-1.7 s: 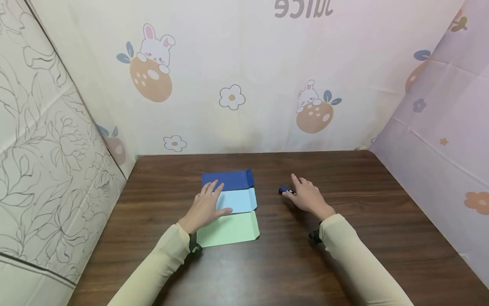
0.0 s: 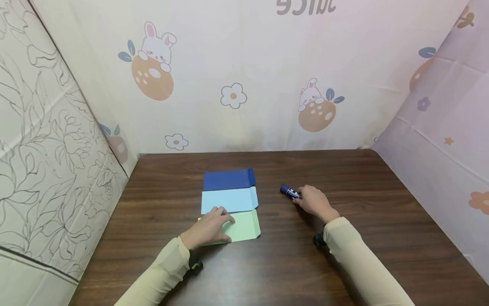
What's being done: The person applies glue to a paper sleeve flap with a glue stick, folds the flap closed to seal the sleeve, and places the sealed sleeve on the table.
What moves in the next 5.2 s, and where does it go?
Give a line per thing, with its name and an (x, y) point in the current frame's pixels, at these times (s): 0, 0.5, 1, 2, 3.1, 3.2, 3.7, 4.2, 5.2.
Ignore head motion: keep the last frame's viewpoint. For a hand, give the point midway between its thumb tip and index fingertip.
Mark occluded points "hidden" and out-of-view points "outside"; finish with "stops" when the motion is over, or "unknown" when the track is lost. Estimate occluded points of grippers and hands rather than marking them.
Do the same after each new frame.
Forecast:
blue and white glue stick: (293, 194) (293, 193) (292, 189) (287, 182) (274, 183) (274, 184) (269, 186) (265, 189) (264, 195)
dark blue glue stick cap: (284, 189) (284, 188) (283, 184) (276, 176) (263, 177) (263, 177) (257, 180) (254, 183) (251, 189)
left hand: (240, 234) (241, 234) (242, 235) (242, 236) (241, 201) (241, 198) (244, 190) (250, 188) (259, 189)
right hand: (303, 197) (304, 197) (302, 193) (293, 187) (281, 188) (280, 188) (275, 191) (271, 195) (268, 200)

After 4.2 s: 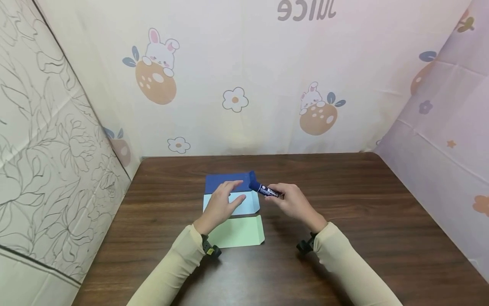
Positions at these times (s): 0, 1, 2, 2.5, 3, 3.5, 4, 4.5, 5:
blue and white glue stick: (267, 191) (265, 197) (261, 198) (260, 197) (260, 200) (258, 197) stops
dark blue glue stick cap: (255, 185) (252, 192) (247, 194) (247, 192) (248, 194) (246, 191) stops
left hand: (252, 190) (260, 192) (258, 194) (258, 192) (261, 195) (259, 192) (250, 185) (258, 191) (258, 189)
right hand: (272, 197) (270, 202) (265, 202) (265, 202) (263, 206) (262, 203) (264, 199) (262, 205) (262, 198)

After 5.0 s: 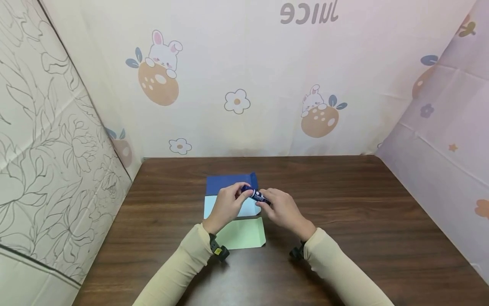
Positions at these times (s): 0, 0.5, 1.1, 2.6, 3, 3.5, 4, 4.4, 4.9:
left hand: (259, 191) (263, 189) (261, 191) (256, 192) (249, 194) stops

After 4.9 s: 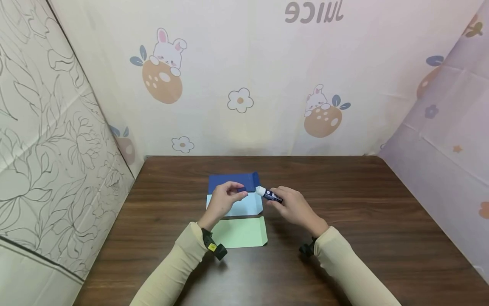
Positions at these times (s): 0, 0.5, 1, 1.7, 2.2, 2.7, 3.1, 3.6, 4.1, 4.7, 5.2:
blue and white glue stick: (269, 195) (274, 194) (278, 192) (283, 191) (284, 191) (284, 191) (285, 192) (285, 192) (286, 191) (283, 191) (281, 191)
dark blue glue stick cap: (241, 190) (241, 189) (245, 189) (253, 187) (260, 191) (266, 193) (267, 195) (270, 196) (275, 200) stops
left hand: (253, 192) (253, 189) (257, 190) (263, 189) (270, 192) (276, 195) (277, 196) (280, 197) (282, 194) (276, 193) (270, 192)
right hand: (275, 200) (279, 198) (284, 196) (288, 195) (289, 195) (290, 195) (290, 196) (290, 197) (291, 196) (289, 195) (286, 196)

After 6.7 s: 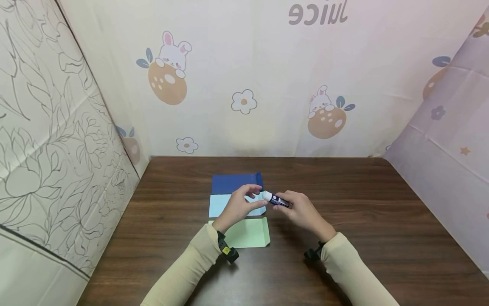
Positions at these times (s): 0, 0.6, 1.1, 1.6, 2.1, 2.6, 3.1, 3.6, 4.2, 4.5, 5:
blue and white glue stick: (276, 200) (272, 202) (270, 203) (269, 203) (267, 201) (263, 199) stops
left hand: (272, 196) (274, 199) (274, 202) (274, 203) (271, 200) (266, 198) (263, 199) stops

